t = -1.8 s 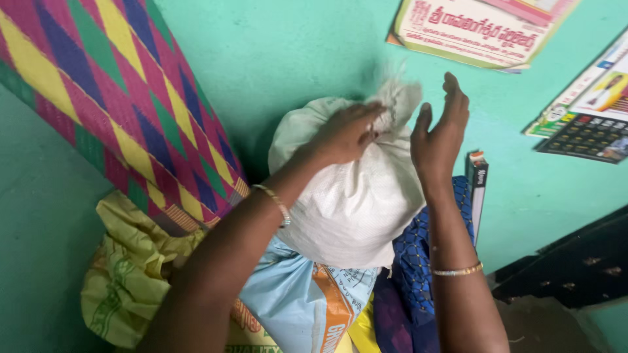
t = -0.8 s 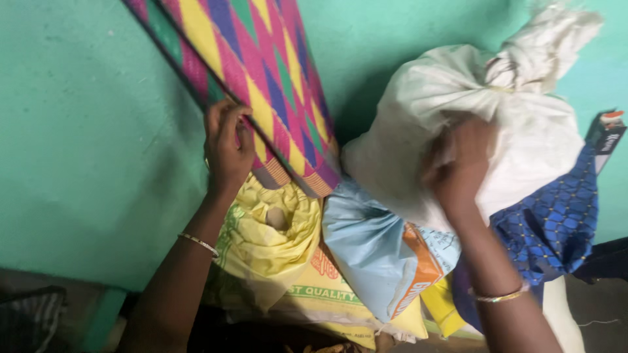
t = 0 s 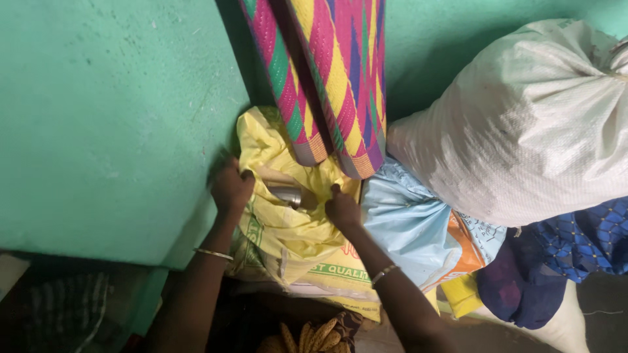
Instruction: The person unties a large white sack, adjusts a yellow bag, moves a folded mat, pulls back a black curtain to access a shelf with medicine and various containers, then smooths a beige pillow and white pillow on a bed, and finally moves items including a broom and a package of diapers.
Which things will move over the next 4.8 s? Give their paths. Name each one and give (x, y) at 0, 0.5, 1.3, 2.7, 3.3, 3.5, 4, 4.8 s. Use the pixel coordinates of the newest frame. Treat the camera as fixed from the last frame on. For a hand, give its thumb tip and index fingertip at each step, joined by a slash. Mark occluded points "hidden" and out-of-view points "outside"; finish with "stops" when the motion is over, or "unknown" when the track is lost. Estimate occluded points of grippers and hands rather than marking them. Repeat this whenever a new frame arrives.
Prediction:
yellow woven sack: (286, 218) (287, 206) (294, 199) (279, 200) (282, 186) (287, 186) (290, 179) (279, 238)
folded multicolored mat: (329, 78) (319, 70) (351, 67) (304, 82) stops
left hand: (248, 172)/(238, 167) (245, 154)/(239, 152) (272, 154)/(267, 144) (216, 97)/(223, 89) (148, 39)/(147, 17) outside outside (329, 186)/(306, 73)
right hand: (331, 201)/(334, 187) (332, 187)/(337, 168) (341, 131)/(362, 107) (305, 203)/(310, 175) (354, 140)/(356, 129) (371, 108)/(374, 109) (323, 203)/(330, 198) (338, 140)/(326, 104)

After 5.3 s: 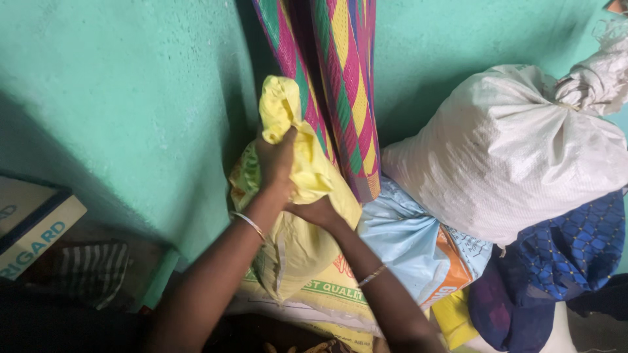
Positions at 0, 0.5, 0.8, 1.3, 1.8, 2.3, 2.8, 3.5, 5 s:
yellow woven sack: (299, 206) (306, 198) (297, 213) (297, 196) (293, 196) (295, 214) (296, 216) (296, 216) (295, 221)
left hand: (295, 127)/(289, 119) (289, 213)/(287, 154) (293, 197)/(276, 176) (274, 188)/(276, 183) (290, 223)/(291, 218) (287, 188)/(294, 177) (269, 186)/(272, 172) (298, 184)/(263, 158) (291, 187)/(287, 170)
right hand: (274, 208)/(287, 159) (321, 188)/(318, 172) (300, 200)/(290, 183) (283, 239)/(308, 194) (291, 205)/(299, 191) (300, 213)/(300, 194) (292, 219)/(295, 188) (289, 211)/(294, 189) (292, 208)/(293, 186)

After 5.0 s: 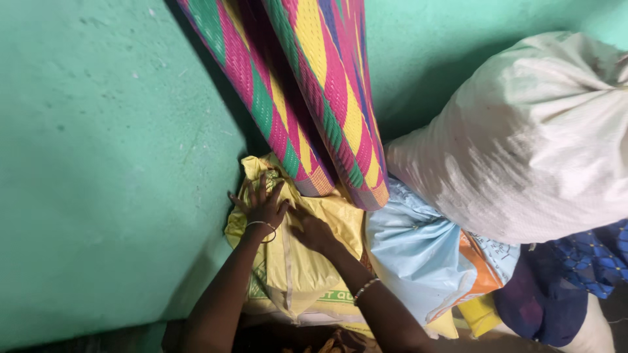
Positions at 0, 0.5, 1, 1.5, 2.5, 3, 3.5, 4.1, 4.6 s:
yellow woven sack: (296, 245) (289, 312) stops
folded multicolored mat: (299, 93) (278, 23) (286, 3) (282, 51) (270, 66) (280, 115) (275, 120) (277, 100) (277, 36)
left hand: (287, 203)/(280, 183) (258, 34)/(181, 12) (280, 57)/(259, 41) (252, 80)/(247, 42) (247, 78)/(163, 55) (302, 173)/(234, 161) (277, 168)/(234, 159) (271, 204)/(244, 180) (229, 264)/(213, 237)
right hand: (291, 230)/(289, 204) (301, 76)/outside (333, 36)/outside (283, 89)/(327, 6) (286, 211)/(305, 160) (289, 217)/(311, 184) (291, 228)/(297, 193) (319, 235)/(304, 206) (270, 230)/(265, 216)

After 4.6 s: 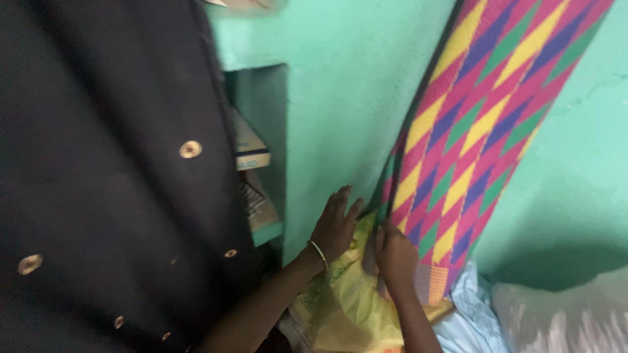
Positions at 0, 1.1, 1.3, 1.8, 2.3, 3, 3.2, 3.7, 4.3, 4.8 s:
folded multicolored mat: (476, 137) (392, 249) stops
black embroidered curtain: (113, 176) outside outside outside outside outside outside outside outside outside
black tray with green packets and ribbon: hidden hidden hidden hidden (103, 347) (144, 253) (139, 255) (141, 266) (198, 247) (243, 165)
left hand: (351, 220)/(359, 198) outside outside (42, 276)/outside outside outside outside (9, 308)/(24, 287) (45, 258)/(40, 275) (123, 187)/(96, 170)
right hand: (380, 232)/(383, 225) outside outside outside (73, 210)/outside (181, 297)/(169, 270) (181, 293)/(165, 275) (160, 302)/(156, 289) (264, 286)/(264, 267) (301, 226)/(309, 205)

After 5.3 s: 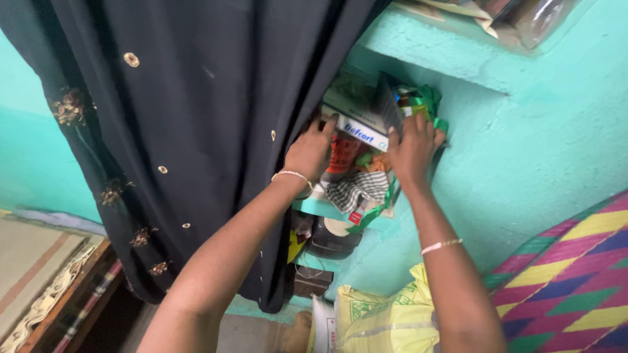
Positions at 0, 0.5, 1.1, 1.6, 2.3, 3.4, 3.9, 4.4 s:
black embroidered curtain: (191, 123) (185, 122) (156, 114) (159, 104) (202, 120) (207, 130) (209, 130) (161, 108)
black tray with green packets and ribbon: (410, 110) (405, 98) (411, 107) stops
checkered cloth: (358, 189) (358, 189) (358, 189) (365, 186) (311, 176) hidden hidden (270, 156)
white and clear plastic packet: hidden hidden (259, 135) (236, 144) hidden hidden hidden (241, 145)
left hand: (324, 147)/(334, 113) (309, 147)/(317, 112) (237, 149)/(245, 140) (192, 166)/(198, 150) (294, 178)/(286, 164) (321, 215)/(343, 190) (295, 203)/(320, 191) (215, 174)/(209, 142)
right hand: (391, 131)/(403, 124) (379, 119)/(403, 90) (375, 141)/(359, 110) (334, 191)/(327, 180) (337, 178)/(332, 160) (348, 221)/(352, 195) (357, 210)/(354, 197) (282, 187)/(278, 173)

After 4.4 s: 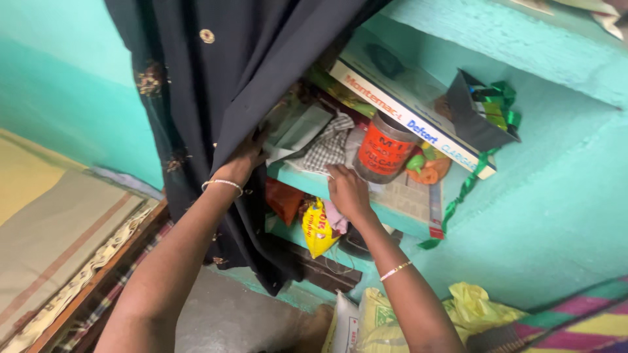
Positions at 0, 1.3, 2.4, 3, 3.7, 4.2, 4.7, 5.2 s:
black embroidered curtain: (226, 88) (225, 48) (250, 90) (254, 95) (315, 28) (394, 37) (417, 33) (447, 20)
checkered cloth: (327, 147) (310, 150) (310, 150) (310, 150) hidden hidden hidden hidden
white and clear plastic packet: (294, 132) (280, 129) hidden hidden hidden hidden hidden hidden
left hand: (265, 158)/(264, 127) (225, 137)/(230, 114) (278, 181)/(284, 170) (304, 205)/(314, 194) (484, 123)/(528, 79) (535, 71)/(604, 15) (520, 52)/outside (435, 36)/outside
right hand: (329, 180)/(327, 166) (257, 160)/(265, 139) (333, 154)/(328, 140) (370, 166)/(366, 149) outside outside outside outside

